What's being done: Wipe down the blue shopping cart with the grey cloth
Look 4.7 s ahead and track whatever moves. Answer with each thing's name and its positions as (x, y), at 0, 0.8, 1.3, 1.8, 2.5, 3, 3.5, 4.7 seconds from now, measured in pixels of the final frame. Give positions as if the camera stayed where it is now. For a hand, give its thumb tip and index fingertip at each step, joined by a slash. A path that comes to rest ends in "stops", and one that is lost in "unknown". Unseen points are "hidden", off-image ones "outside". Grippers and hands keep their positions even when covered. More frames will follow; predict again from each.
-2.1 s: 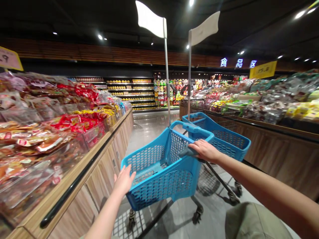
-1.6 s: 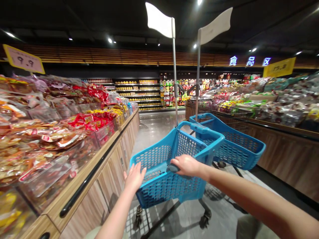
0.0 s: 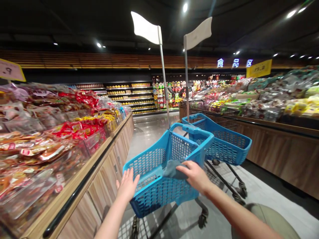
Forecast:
blue shopping cart with flag: (167, 174) (165, 170) (163, 170) (161, 170) (156, 172) (153, 173) hidden (148, 177)
grey cloth: (174, 170) (191, 174) (188, 172) (192, 163) (192, 165) (185, 167) (186, 155) (170, 149)
left hand: (135, 176)/(131, 170) (161, 168)/(154, 159) (164, 168)/(162, 161) (167, 169)/(161, 159) (168, 172)/(160, 161) (167, 174)/(160, 161) unknown
right hand: (188, 173)/(178, 166) (198, 182)/(188, 176) (198, 184)/(187, 174) (193, 171)/(191, 160) (192, 167)/(192, 161) (187, 166)/(186, 160) (187, 156)/(186, 151) (167, 152)/(166, 150)

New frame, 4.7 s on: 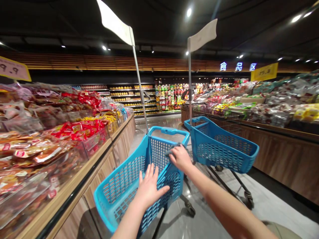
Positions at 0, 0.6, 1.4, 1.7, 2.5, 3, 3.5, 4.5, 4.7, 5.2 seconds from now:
blue shopping cart with flag: (147, 182) (155, 177) (160, 174) (165, 175) (175, 181) (185, 175) (185, 169) (187, 172) (184, 168) (181, 167)
grey cloth: (172, 152) (184, 144) (177, 159) (181, 168) (192, 181) (205, 169) (205, 163) (215, 178) (218, 181) (194, 165)
left hand: (168, 184)/(158, 166) (147, 186)/(141, 173) (167, 191)/(160, 172) (154, 183)/(149, 166) (164, 206)/(161, 182) outside/(199, 195) (184, 181)/(181, 167) (168, 152)/(164, 154) (169, 159)/(166, 155) (172, 165)/(171, 156)
right hand: (168, 155)/(167, 153) (184, 144)/(184, 143) (174, 162)/(176, 161) (175, 171)/(173, 167) (198, 182)/(192, 175) (207, 167)/(202, 165) (211, 165)/(205, 161) unknown

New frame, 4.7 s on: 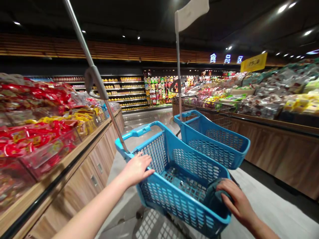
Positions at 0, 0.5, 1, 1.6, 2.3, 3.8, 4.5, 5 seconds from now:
blue shopping cart with flag: (174, 181) (170, 180) (171, 185) (166, 189) (166, 188) (155, 187) (132, 196) (150, 194)
grey cloth: (216, 195) (187, 179) (166, 189) (215, 182) (206, 179) (192, 204) (185, 192) (167, 230)
left hand: (156, 171)/(153, 164) (159, 179)/(157, 167) (150, 180)/(148, 168) (157, 179)/(150, 172) (155, 173)/(150, 170) (170, 170)/(165, 159) (164, 179)/(156, 161) (152, 174)/(145, 158)
right hand: (220, 194)/(216, 191) (190, 189)/(186, 179) (167, 192)/(167, 181) (213, 182)/(212, 176) (209, 184)/(205, 174) (192, 206)/(194, 204) (183, 188)/(187, 190) (164, 222)/(172, 219)

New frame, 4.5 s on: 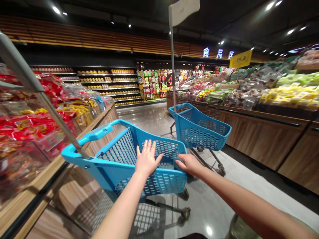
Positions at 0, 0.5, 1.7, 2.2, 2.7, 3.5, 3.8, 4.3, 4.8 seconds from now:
blue shopping cart with flag: (137, 166) (151, 166) (156, 169) (157, 163) (157, 165) (159, 166) (161, 166) (162, 162) (163, 162)
grey cloth: (178, 163) (165, 186) (170, 203) (219, 162) (180, 179) (175, 185) (168, 196) (186, 174) (161, 199)
left hand: (162, 153)/(155, 141) (152, 152)/(145, 140) (152, 157)/(148, 146) (154, 152)/(150, 144) (152, 152)/(148, 144) (151, 153)/(146, 142) (151, 153)/(147, 142) (155, 150)/(150, 141) (153, 152)/(149, 142)
right hand: (177, 160)/(180, 162) (163, 181)/(169, 180) (181, 211)/(174, 198) (227, 162)/(226, 154) (178, 183)/(176, 175) (174, 196)/(172, 187) (168, 210)/(160, 199) (197, 189)/(192, 174) (162, 210)/(152, 202)

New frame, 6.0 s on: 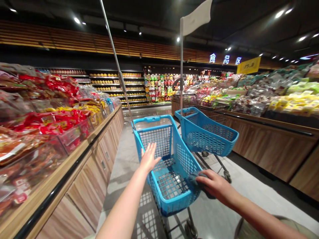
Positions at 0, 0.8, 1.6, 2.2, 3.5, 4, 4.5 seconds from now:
blue shopping cart with flag: (166, 167) (167, 170) (170, 167) (174, 164) (174, 164) (177, 163) (173, 163)
grey cloth: (198, 183) (190, 199) (186, 149) (190, 152) (207, 149) (200, 145) (187, 151)
left hand: (159, 156)/(156, 143) (159, 162)/(156, 150) (151, 169)/(148, 157) (144, 162)/(139, 153) (146, 162)/(141, 156) (151, 160)/(145, 155) (146, 161)/(140, 155)
right hand: (205, 182)/(197, 178) (195, 211)/(190, 200) (188, 151)/(186, 146) (195, 154)/(193, 150) (212, 146)/(207, 141) (196, 151)/(196, 145) (187, 156)/(188, 153)

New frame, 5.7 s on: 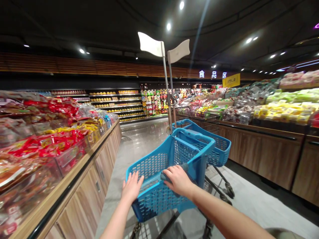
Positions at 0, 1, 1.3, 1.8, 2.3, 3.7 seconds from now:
grey cloth: (169, 175) (158, 178) (191, 160) (193, 157) (170, 176) (207, 143)
left hand: (142, 177)/(137, 172) (139, 178)/(136, 170) (135, 179)/(134, 171) (142, 178)/(140, 171) (140, 180)/(138, 172) (138, 181)/(136, 173)
right hand: (165, 182)/(164, 173) (157, 183)/(159, 175) (188, 161)/(187, 155) (190, 162)/(190, 155) (179, 179)/(170, 178) (205, 138)/(204, 134)

